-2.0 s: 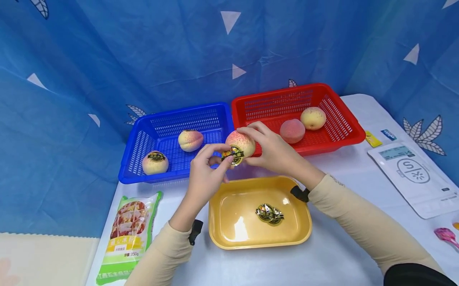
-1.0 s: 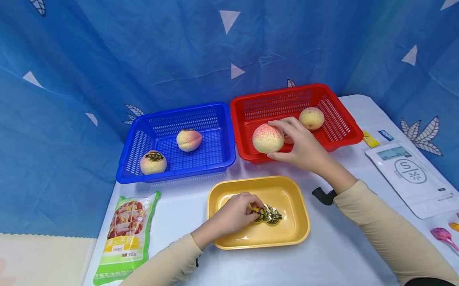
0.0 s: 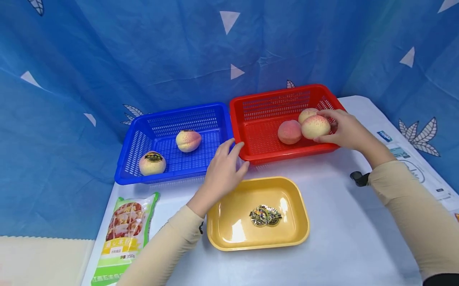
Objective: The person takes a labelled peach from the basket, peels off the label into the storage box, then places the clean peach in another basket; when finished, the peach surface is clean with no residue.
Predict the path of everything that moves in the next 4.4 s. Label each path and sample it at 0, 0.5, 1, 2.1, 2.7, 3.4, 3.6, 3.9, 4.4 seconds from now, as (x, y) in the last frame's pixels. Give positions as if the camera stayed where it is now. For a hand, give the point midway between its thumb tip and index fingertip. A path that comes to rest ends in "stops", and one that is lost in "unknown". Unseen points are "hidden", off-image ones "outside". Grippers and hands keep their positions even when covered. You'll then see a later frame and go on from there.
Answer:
red-speckled yellow peach: (316, 127) (315, 135) stops
left hand: (246, 153) (249, 152) (243, 150) (136, 163) (134, 165) unknown
right hand: (319, 126) (318, 135) (311, 124) (186, 147) (158, 155) (149, 162) stops

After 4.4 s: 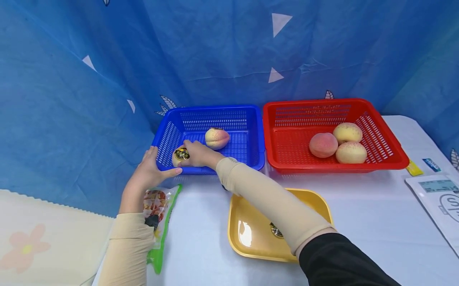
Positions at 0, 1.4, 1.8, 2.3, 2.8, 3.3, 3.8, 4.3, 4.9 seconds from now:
pink and cream peach: (182, 157) (234, 141) (249, 146) (250, 146) (253, 146) (254, 147) (269, 143) (301, 135) (292, 142)
black and gold label: (182, 153) (235, 140) (250, 147) (250, 149) (253, 151) (254, 152) (259, 166) (282, 226) (280, 232)
left hand: (165, 157) (170, 151) (230, 145) (246, 146) (246, 149) (247, 151) (254, 168) (280, 231) (276, 217)
right hand: (178, 155) (231, 137) (246, 143) (247, 144) (250, 145) (251, 146) (266, 143) (299, 132) (289, 139)

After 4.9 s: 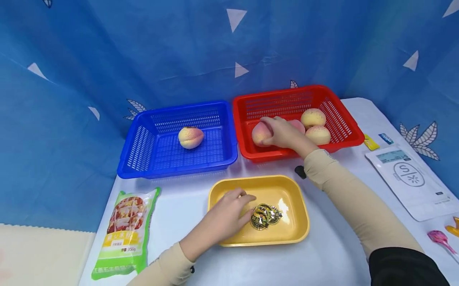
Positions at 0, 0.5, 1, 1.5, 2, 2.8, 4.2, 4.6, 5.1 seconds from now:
creased yellow-pink peach: (191, 137) (191, 137) (191, 137) (189, 138) (190, 137) (190, 135) (220, 139) (224, 140) (230, 142)
black and gold label: (190, 128) (190, 128) (190, 128) hidden hidden (185, 131) (217, 137) (222, 139) (225, 143)
left hand: (253, 206) (167, 155) (139, 155) (141, 158) unknown
right hand: (261, 130) (263, 129) (229, 120) (190, 133) (188, 135) (189, 135) (219, 137) (225, 139) (228, 141)

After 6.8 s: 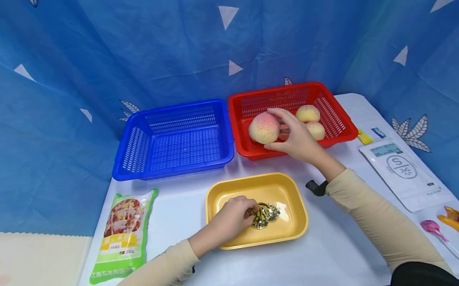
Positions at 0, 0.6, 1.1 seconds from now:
creased yellow-pink peach: (265, 128) (281, 109) (275, 109)
left hand: (255, 217) (252, 187) (244, 148)
right hand: (266, 128) (282, 106) (275, 105)

